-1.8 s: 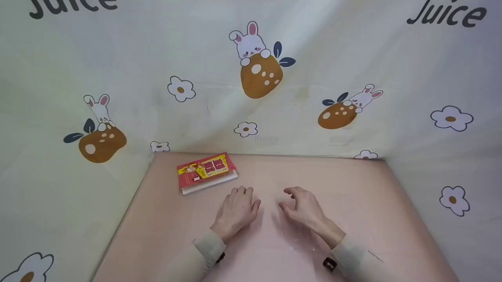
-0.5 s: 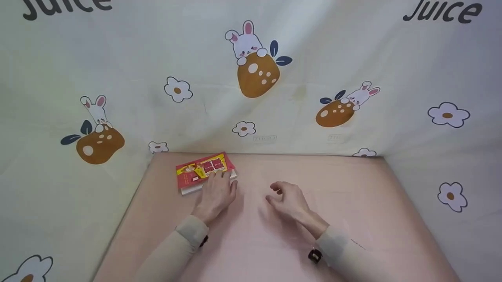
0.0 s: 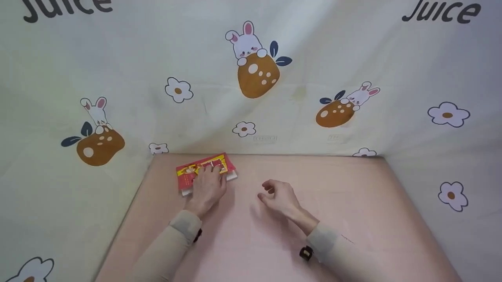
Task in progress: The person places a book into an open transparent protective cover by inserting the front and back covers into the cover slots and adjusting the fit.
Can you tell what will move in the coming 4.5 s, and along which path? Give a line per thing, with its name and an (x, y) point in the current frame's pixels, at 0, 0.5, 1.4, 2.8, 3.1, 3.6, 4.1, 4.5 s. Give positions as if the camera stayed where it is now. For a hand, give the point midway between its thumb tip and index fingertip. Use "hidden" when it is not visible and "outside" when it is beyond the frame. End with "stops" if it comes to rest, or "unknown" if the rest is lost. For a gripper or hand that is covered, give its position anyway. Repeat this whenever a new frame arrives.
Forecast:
pink and yellow paperback book: (206, 172) (206, 171) (208, 171) (210, 172) (209, 172) (208, 174) (209, 173) (218, 172)
left hand: (221, 176) (211, 169) (198, 169) (196, 175) (193, 175) (195, 174) (194, 166) (204, 168)
right hand: (258, 193) (251, 192) (244, 190) (236, 191) stops

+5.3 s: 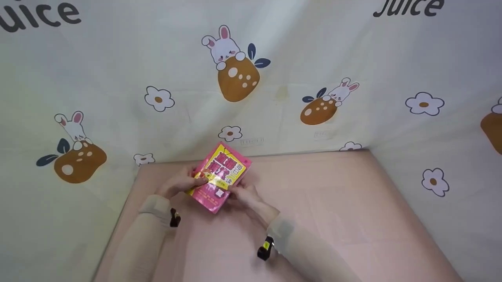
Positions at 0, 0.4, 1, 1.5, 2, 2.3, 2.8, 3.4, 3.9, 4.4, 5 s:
pink and yellow paperback book: (219, 176) (224, 179) (234, 177) (243, 176) (255, 176) (262, 177) (276, 180) (289, 183) (301, 191) (312, 196) (322, 203)
left hand: (205, 175) (207, 177) (217, 179) (225, 179) (237, 179) (244, 182) (256, 187) (270, 194) (283, 202) (295, 210) (303, 218)
right hand: (226, 185) (232, 186) (245, 179) (254, 177) (266, 175) (274, 176) (287, 179) (299, 181) (310, 187) (321, 193) (331, 200)

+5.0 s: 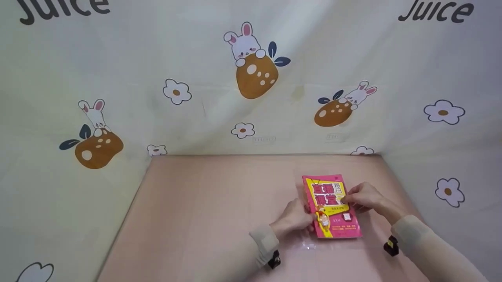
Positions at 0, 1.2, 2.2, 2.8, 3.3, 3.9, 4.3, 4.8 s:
pink and yellow paperback book: (331, 205) (342, 215) (344, 213) (342, 213) stops
right hand: (340, 203) (352, 212) (348, 196) (334, 189) (326, 191) (319, 194) (314, 195) (309, 200)

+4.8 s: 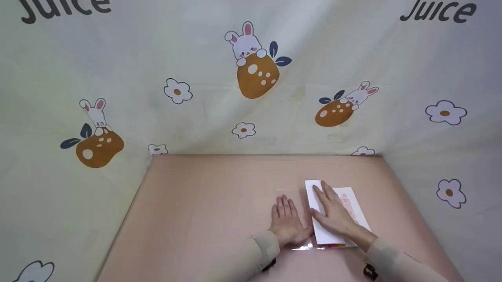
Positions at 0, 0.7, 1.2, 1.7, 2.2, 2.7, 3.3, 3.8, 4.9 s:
right hand: (310, 200) (310, 200) (306, 205) (306, 207) (305, 209) (304, 210) (304, 211) (301, 211) (311, 205)

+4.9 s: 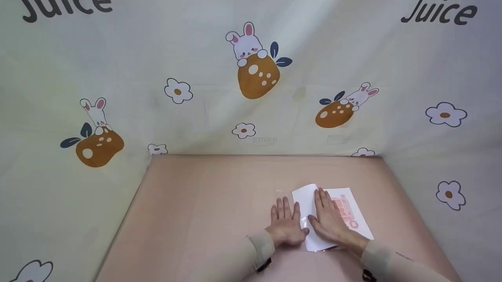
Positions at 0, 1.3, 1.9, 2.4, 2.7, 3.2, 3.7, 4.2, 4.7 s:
left hand: (300, 218) (300, 219) (300, 217) (302, 215) (308, 212) (321, 216) (327, 227) stops
right hand: (310, 205) (302, 212) (305, 211) (321, 209) (333, 207) (349, 210) stops

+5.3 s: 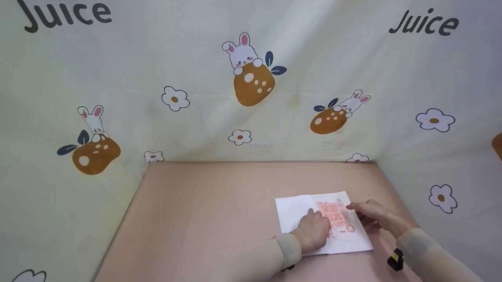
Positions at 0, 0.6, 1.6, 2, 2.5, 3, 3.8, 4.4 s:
left hand: (323, 235) (322, 235) (336, 206) (332, 196) (326, 195) (323, 196) (321, 200) (314, 203)
right hand: (348, 214) (350, 209) (340, 199) (332, 197) stops

